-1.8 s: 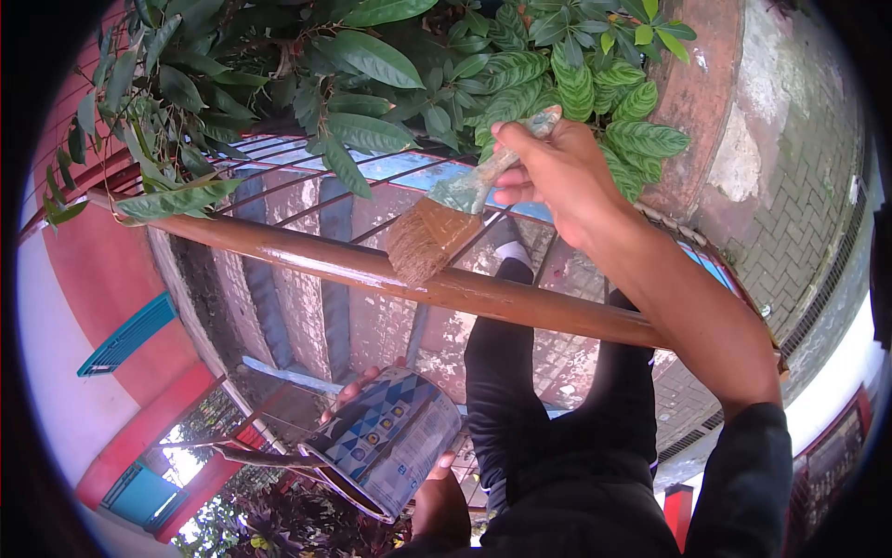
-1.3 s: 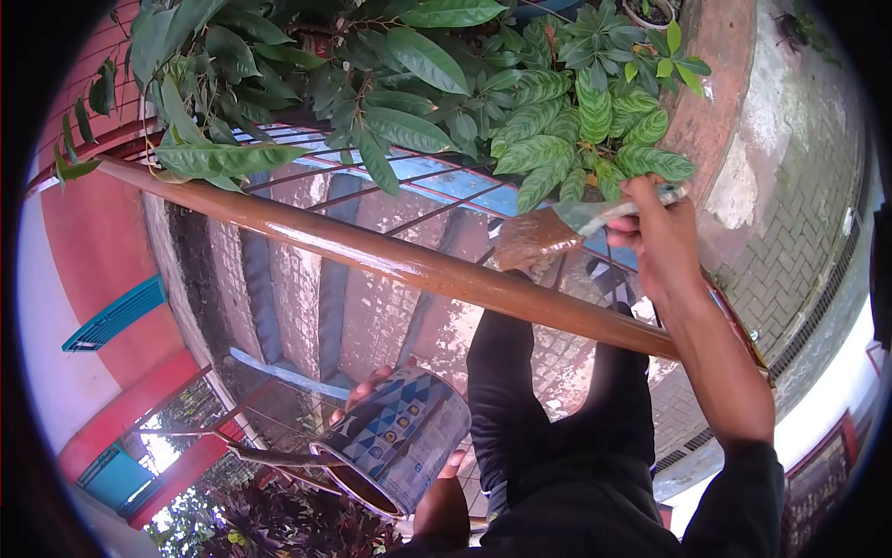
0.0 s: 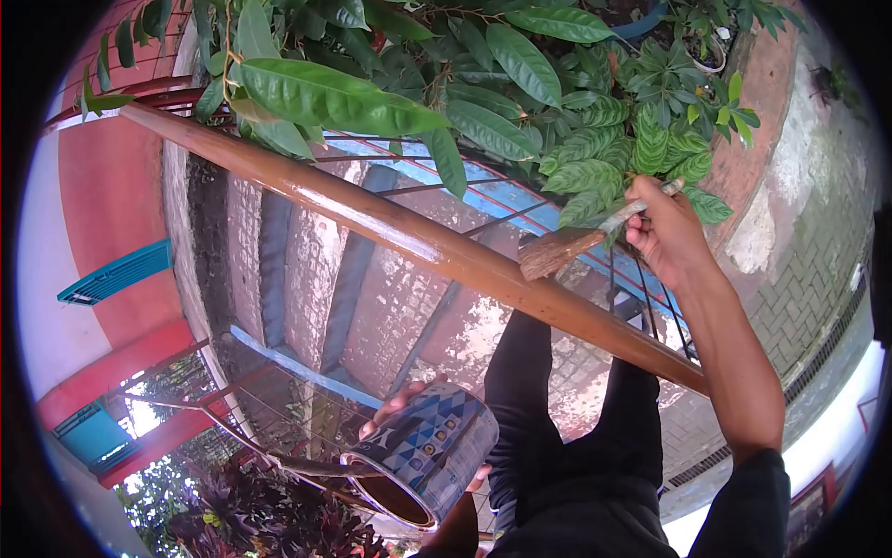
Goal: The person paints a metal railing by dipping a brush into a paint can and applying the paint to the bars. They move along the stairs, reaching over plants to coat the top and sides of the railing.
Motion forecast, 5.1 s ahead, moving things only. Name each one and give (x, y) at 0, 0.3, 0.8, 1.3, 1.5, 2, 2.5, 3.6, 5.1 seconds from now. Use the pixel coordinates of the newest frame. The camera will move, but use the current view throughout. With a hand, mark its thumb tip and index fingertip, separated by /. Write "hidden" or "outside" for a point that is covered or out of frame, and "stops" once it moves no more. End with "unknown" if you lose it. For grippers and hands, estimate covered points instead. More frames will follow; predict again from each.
wide paintbrush with pale handle: (602, 229) (471, 144) (587, 205) (523, 207) (631, 259) (415, 123) (519, 135) (673, 387) (209, 377)
blue patterned paint can with stirring stick: (422, 453) (421, 451) (416, 446) (414, 452) (406, 455) (414, 459) (387, 463) (227, 514) (253, 494)
left hand: (510, 473)/(371, 426) (496, 469)/(366, 422) (455, 496)/(358, 403) (417, 499)/(358, 402) (472, 494)/(353, 418) (497, 480)/(364, 437) (461, 484)/(337, 435) (288, 547)/(181, 469) (281, 518)/(243, 476)
right hand: (624, 180)/(627, 192) (524, 113)/(526, 129) (618, 160)/(623, 171) (569, 169)/(595, 194) (672, 221)/(684, 243) (470, 82)/(472, 98) (561, 94)/(559, 114) (714, 336)/(718, 341) (219, 481)/(285, 452)

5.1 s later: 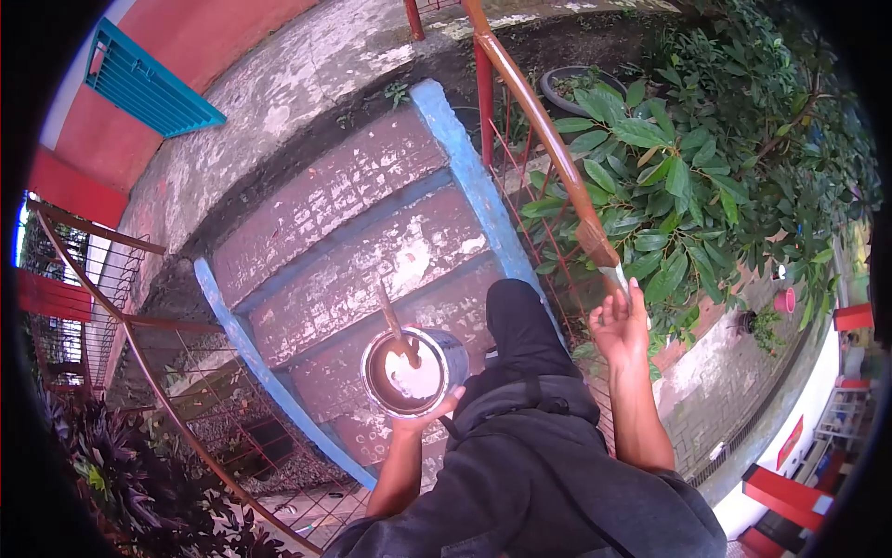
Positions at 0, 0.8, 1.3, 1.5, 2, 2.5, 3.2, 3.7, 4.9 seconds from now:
wide paintbrush with pale handle: (609, 265) (564, 76) (538, 42) (528, 40) (539, 43) (543, 53) (552, 57) (581, 134) (583, 147)
blue patterned paint can with stirring stick: (414, 371) (391, 208) (420, 42) (423, 24) outside outside outside (471, 6) (516, 37)
left hand: (463, 390)/(426, 348) (439, 230)/(386, 178) (464, 61)/(398, 32) (469, 45)/(403, 18) (492, 17)/outside (490, 18)/outside (506, 18)/outside (505, 25)/outside (544, 63)/(493, 20)
right hand: (637, 280)/(627, 289) (594, 84)/(592, 89) (563, 41)/(559, 47) (547, 39)/(544, 45) (557, 46)/(555, 51) (561, 54)/(559, 59) (572, 60)/(570, 66) (600, 132)/(600, 137) (605, 152)/(600, 157)

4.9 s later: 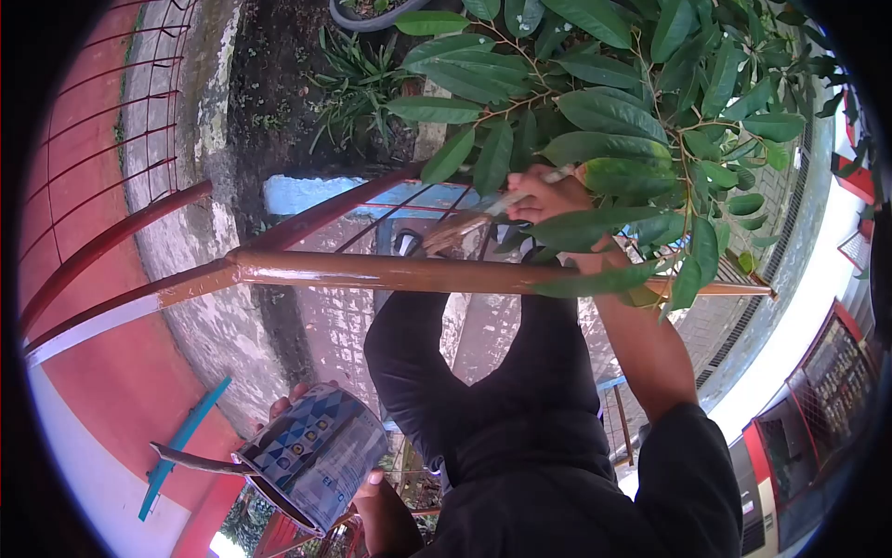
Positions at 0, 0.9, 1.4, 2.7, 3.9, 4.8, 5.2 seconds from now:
wide paintbrush with pale handle: (488, 213) (555, 219) (575, 260) (655, 297) (617, 323) (672, 417) (680, 383)
blue patterned paint can with stirring stick: (314, 455) (337, 495) (353, 518) outside outside (330, 508) (352, 490)
right hand: (522, 186)/(521, 191) (589, 193)/(589, 190) (629, 214)/(611, 202) (679, 278)/(679, 282) (664, 301)/(668, 306) (688, 441)/(687, 433) (700, 402)/(698, 397)

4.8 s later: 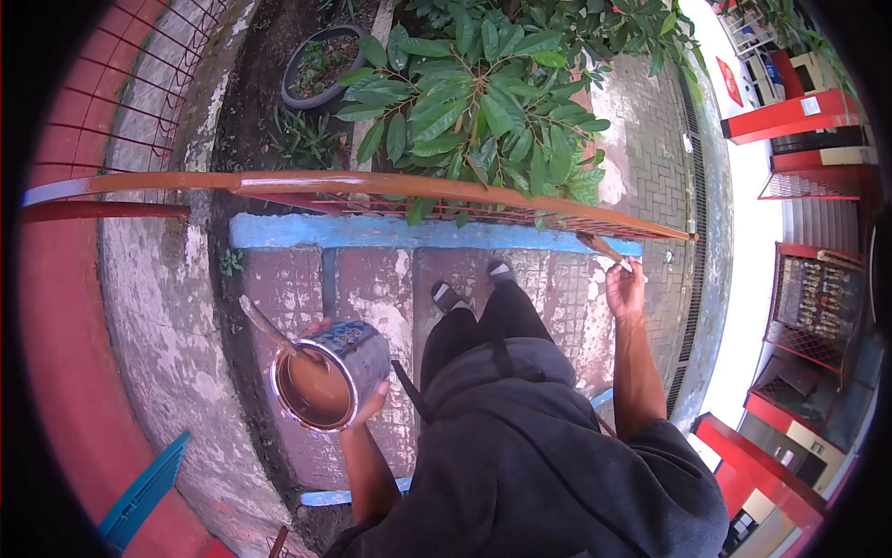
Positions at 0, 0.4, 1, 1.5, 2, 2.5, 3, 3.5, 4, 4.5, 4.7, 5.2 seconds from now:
wide paintbrush with pale handle: (606, 250) (602, 239) (586, 191) (546, 172) (508, 163) (526, 170) (476, 155) (509, 175) (551, 179) (541, 180) (560, 178) (549, 180)
blue patterned paint can with stirring stick: (330, 374) (355, 335) (451, 287) (508, 263) (518, 245) (520, 236) (519, 230) (509, 237) (519, 220) (528, 217) (526, 224) (533, 217)
left hand: (384, 383)/(309, 332) (401, 343)/(328, 297) (488, 290)/(413, 271) (544, 274)/(468, 247) (551, 256)/(484, 235) (551, 248)/(485, 225) (553, 241)/(484, 220) (545, 247)/(469, 227) (544, 227)/(472, 200) (549, 227)/(483, 194) (543, 231)/(475, 196) (546, 225)/(485, 185)
right hand: (632, 258)/(628, 258) (626, 242)/(622, 242) (604, 182)/(604, 185) (559, 160)/(559, 162) (519, 149)/(516, 151) (530, 155)/(527, 159) (485, 137)/(478, 142) (516, 152)/(509, 158) (557, 164)/(557, 166) (545, 168)/(545, 169) (563, 164)/(565, 165) (556, 163)/(558, 165)

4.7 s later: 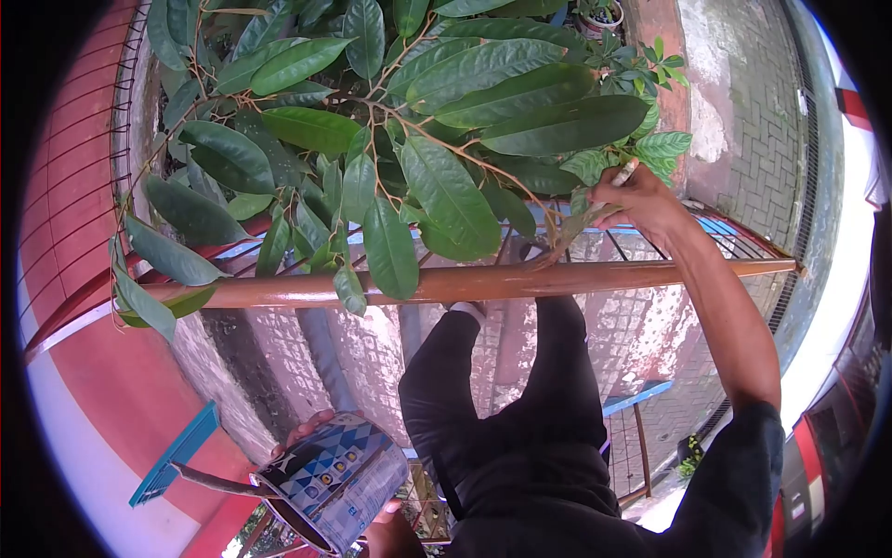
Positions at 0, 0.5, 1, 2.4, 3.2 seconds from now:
wide paintbrush with pale handle: (578, 223) (534, 245) (697, 245) (680, 385) (197, 435)
blue patterned paint can with stirring stick: (333, 478) (329, 489) (325, 504) (336, 523) (327, 499)
left hand: (368, 495)/(241, 424) (381, 484)/(244, 414) (373, 496)/(236, 431) (382, 536)/(309, 499) (354, 513)/(316, 487)
right hand: (591, 188)/(599, 186) (561, 199)/(570, 201) (714, 225)/(720, 229) (682, 389)/(694, 391) (205, 438)/(199, 438)

